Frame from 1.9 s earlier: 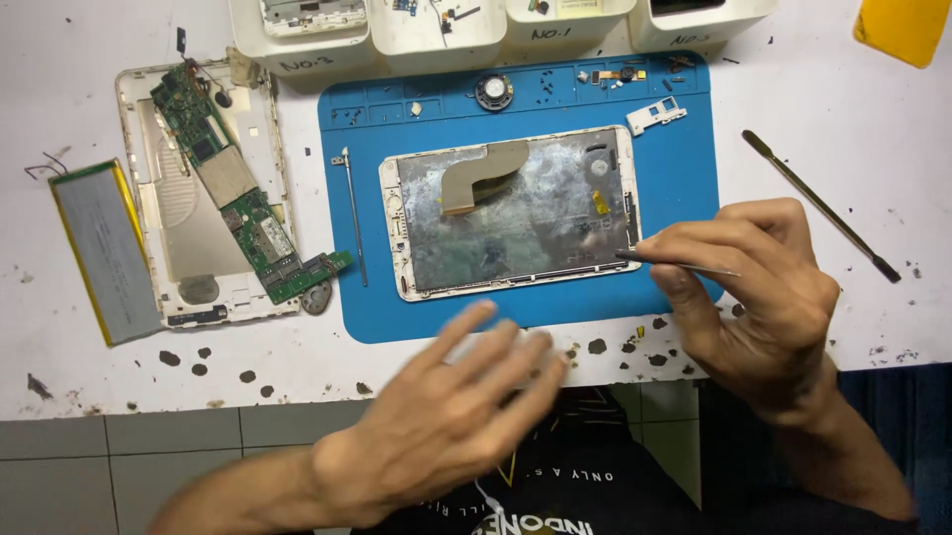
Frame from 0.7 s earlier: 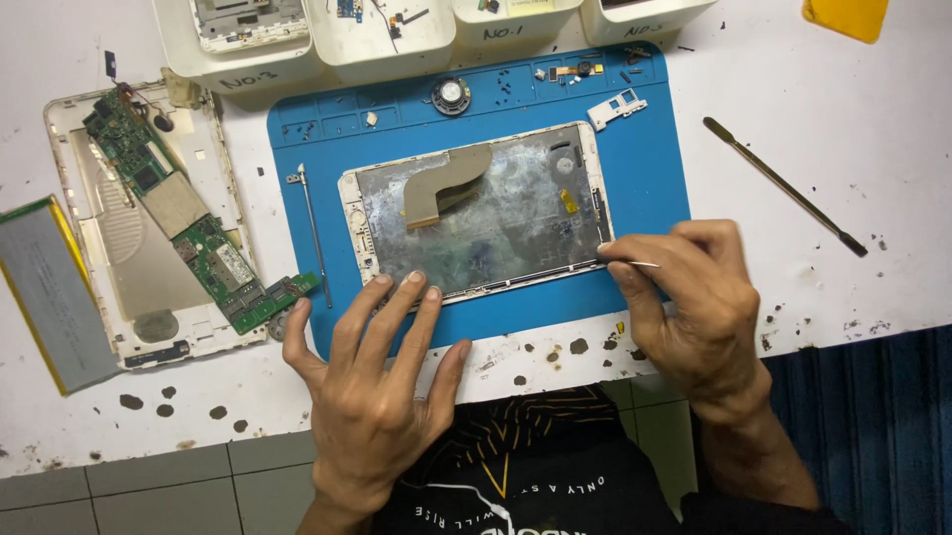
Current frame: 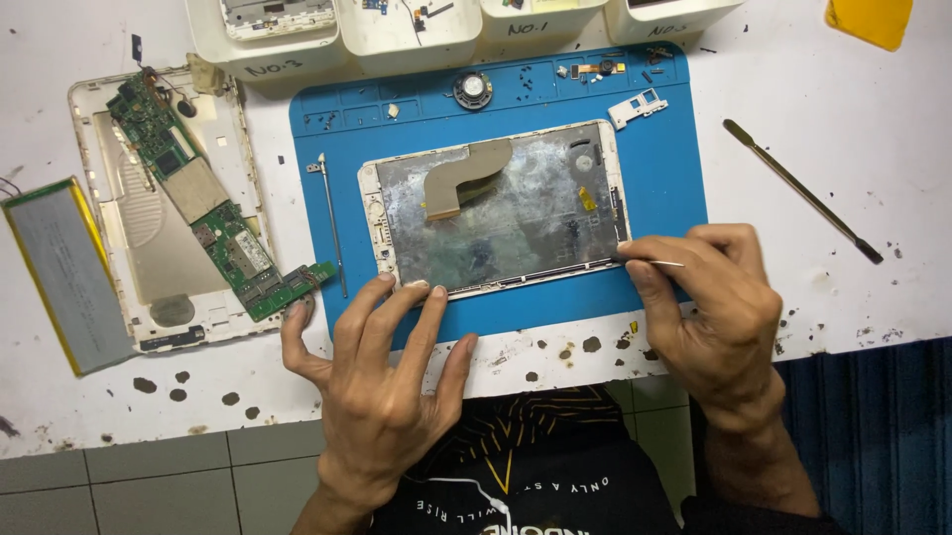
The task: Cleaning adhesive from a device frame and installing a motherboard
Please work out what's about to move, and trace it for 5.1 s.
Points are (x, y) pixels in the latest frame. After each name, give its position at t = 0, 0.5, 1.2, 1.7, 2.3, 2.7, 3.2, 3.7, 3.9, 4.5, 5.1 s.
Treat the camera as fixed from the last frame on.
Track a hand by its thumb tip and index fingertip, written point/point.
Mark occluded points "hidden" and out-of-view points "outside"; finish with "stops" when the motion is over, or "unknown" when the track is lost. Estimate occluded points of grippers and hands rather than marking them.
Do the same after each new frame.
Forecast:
thin scraper blade with black end: (649, 260) (660, 266) (619, 268) (656, 277) (594, 270) (607, 269) (600, 263) (614, 272) (618, 287) (605, 274) (572, 275)
right hand: (633, 261)/(625, 250) (638, 261)/(631, 255) (607, 264)/(602, 255) (634, 271)/(630, 258) (574, 278)/(579, 258) (586, 266)/(583, 254) (585, 260)/(585, 255) (601, 265)/(600, 258) (603, 275)/(598, 268) (594, 269)/(587, 259) (559, 273)/(555, 260)

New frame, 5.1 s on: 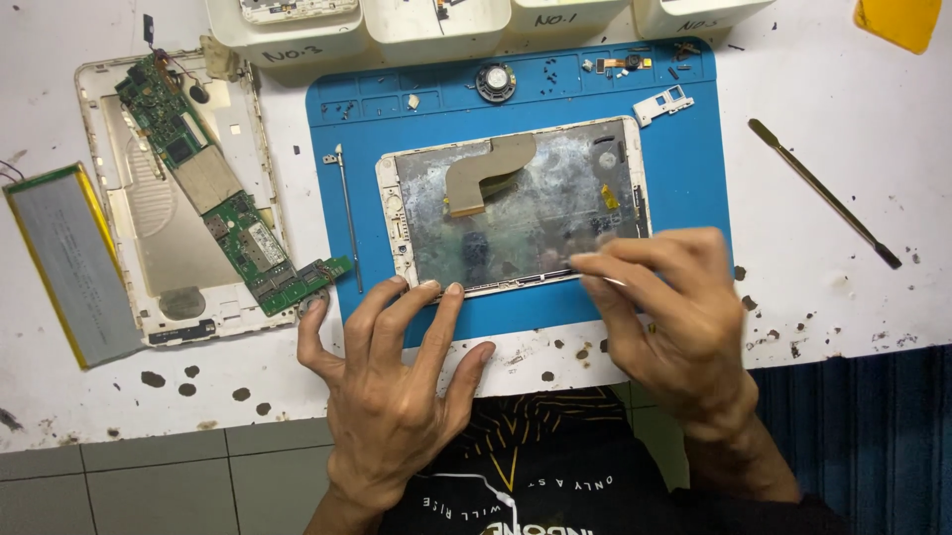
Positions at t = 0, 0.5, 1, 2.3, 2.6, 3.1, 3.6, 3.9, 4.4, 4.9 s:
thin scraper blade with black end: (597, 275) (609, 271) (636, 292) (689, 295) (680, 284) (713, 292) (700, 278) (754, 282) (698, 265) (645, 275)
left hand: (492, 340)/(456, 297) (493, 341)/(458, 296) (490, 341)/(455, 296) (491, 342)/(456, 298) (492, 340)/(456, 296) (491, 341)/(458, 296) (490, 340)/(458, 296) (491, 339)/(457, 299) (476, 344)/(445, 307) (456, 334)/(425, 300)
right hand: (583, 272)/(579, 259) (587, 270)/(583, 257) (613, 285)/(608, 270) (674, 277)/(673, 277) (664, 270)/(662, 267) (697, 279)/(683, 270) (692, 267)/(681, 260) (741, 269)/(721, 252) (683, 257)/(681, 246) (644, 262)/(640, 265)

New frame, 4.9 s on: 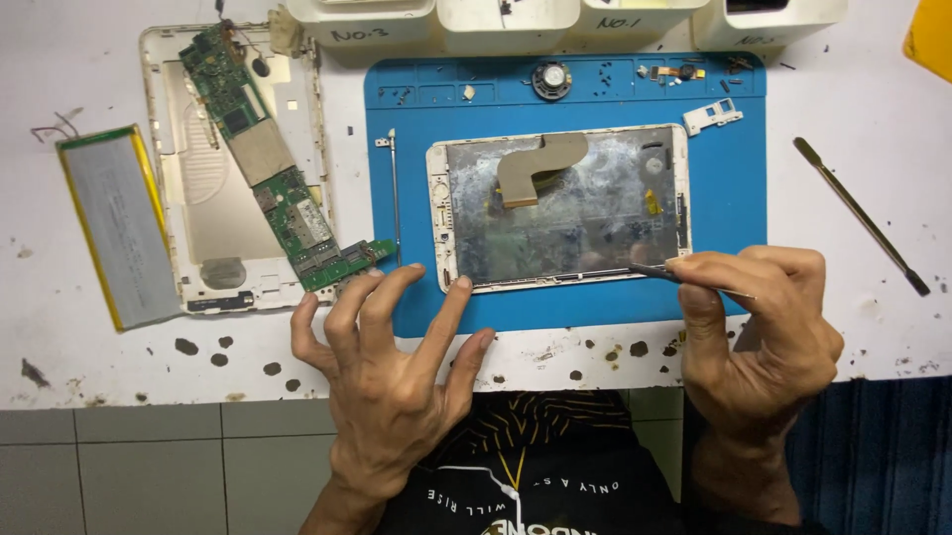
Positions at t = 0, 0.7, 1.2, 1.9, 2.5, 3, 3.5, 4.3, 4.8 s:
thin scraper blade with black end: (690, 282) (664, 285) (676, 287) (675, 291) (682, 283) (703, 286) (723, 283) (679, 270) (740, 285)
right hand: (691, 269)/(685, 273) (654, 277)/(651, 266) (675, 275)/(661, 266) (670, 271)/(661, 269) (672, 278)/(668, 268) (693, 277)/(693, 267) (716, 278)/(716, 269) (672, 272)/(672, 260) (737, 278)/(729, 271)

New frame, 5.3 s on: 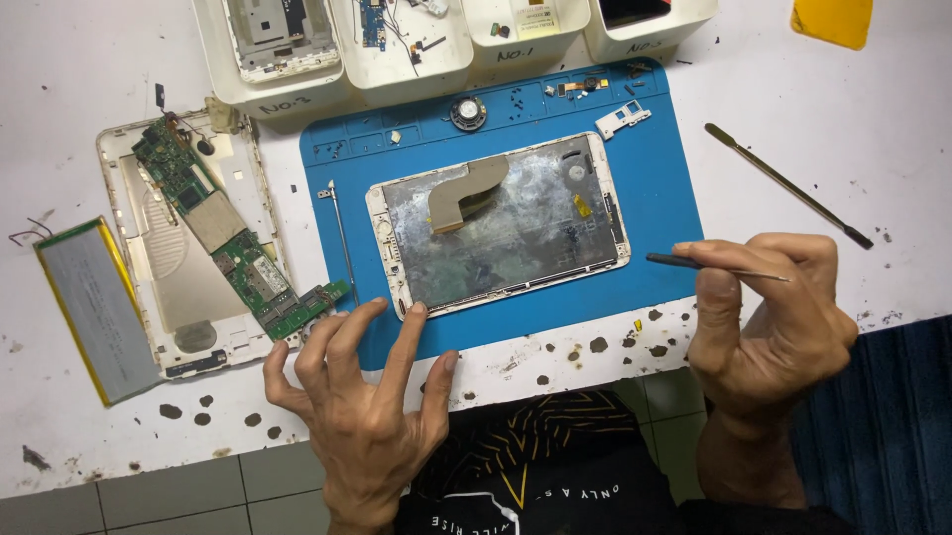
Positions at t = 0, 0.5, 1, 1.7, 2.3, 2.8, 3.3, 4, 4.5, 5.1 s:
thin scraper blade with black end: (717, 267) (720, 271) (667, 260) (695, 275) (637, 259) (629, 269) (626, 275) (578, 268) (597, 280) (588, 288)
right hand: (718, 260)/(693, 250) (718, 265)/(695, 251) (660, 257)/(653, 245) (688, 265)/(681, 259) (630, 255)/(623, 247) (620, 261)/(616, 253) (620, 263)/(612, 257) (567, 275)/(565, 258) (588, 268)/(590, 265) (573, 279)/(573, 273)

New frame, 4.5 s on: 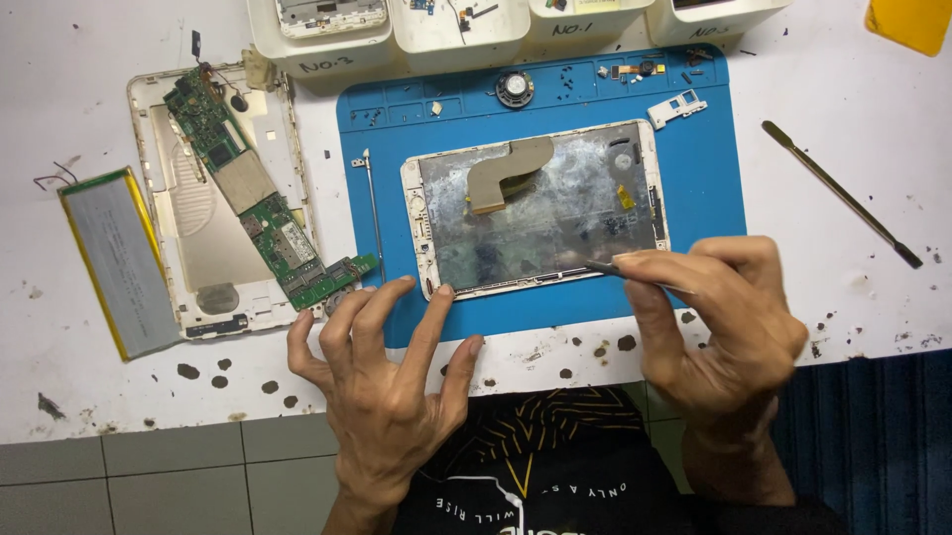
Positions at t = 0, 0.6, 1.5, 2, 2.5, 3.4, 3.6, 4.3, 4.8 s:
thin scraper blade with black end: (640, 279) (629, 287) (568, 279) (576, 279) (604, 295) (594, 298) (551, 277) (522, 281) (528, 284)
right hand: (631, 266)/(633, 263) (614, 276)/(614, 270) (556, 282)/(550, 263) (561, 279)/(554, 262) (584, 286)/(585, 269) (575, 287)/(573, 279) (536, 279)/(531, 263) (511, 285)/(502, 266) (511, 285)/(508, 265)

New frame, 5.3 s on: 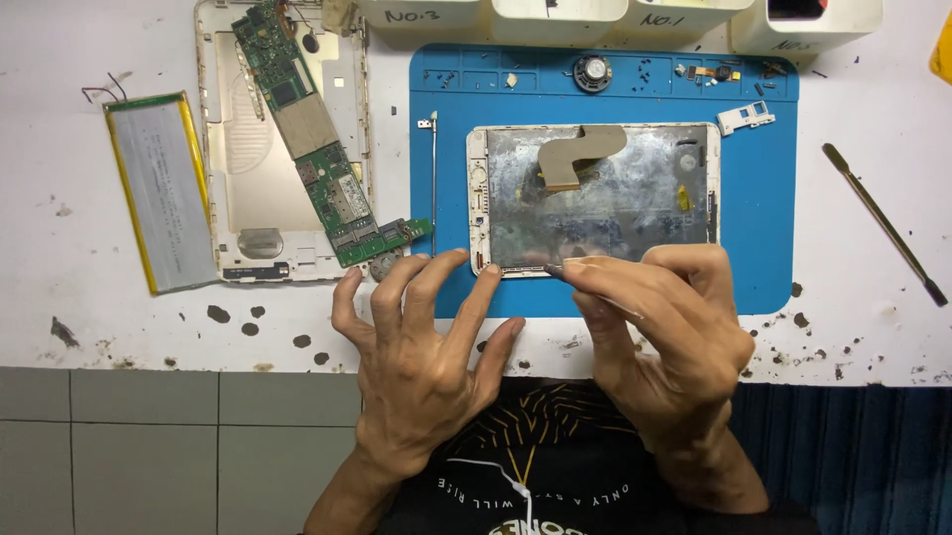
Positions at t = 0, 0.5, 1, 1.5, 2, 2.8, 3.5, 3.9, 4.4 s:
thin scraper blade with black end: (595, 294) (533, 262) (543, 281) (530, 286) (897, 188) (821, 184) (825, 209) (827, 225) hidden
white tablet frame with display and ribbon cable: (593, 201) (593, 201) (593, 201) (593, 201) (593, 201) (593, 201) (597, 207) (638, 194) (677, 154)
left hand: (521, 313)/(491, 274) (518, 315)/(488, 283) (503, 308)/(479, 299) (502, 309)/(485, 289) (498, 317)/(496, 272) (524, 315)/(520, 265) (560, 386)/(557, 339) (542, 341)/(486, 276) (624, 50)/(645, 72)
right hand: (573, 281)/(574, 270) (529, 264)/(518, 245) (535, 275)/(529, 255) (512, 283)/(504, 257) (872, 192)/(897, 179) (803, 204)/(815, 189) (615, 249)/(598, 99) (695, 174)/(676, 175) (677, 239)/(670, 94)

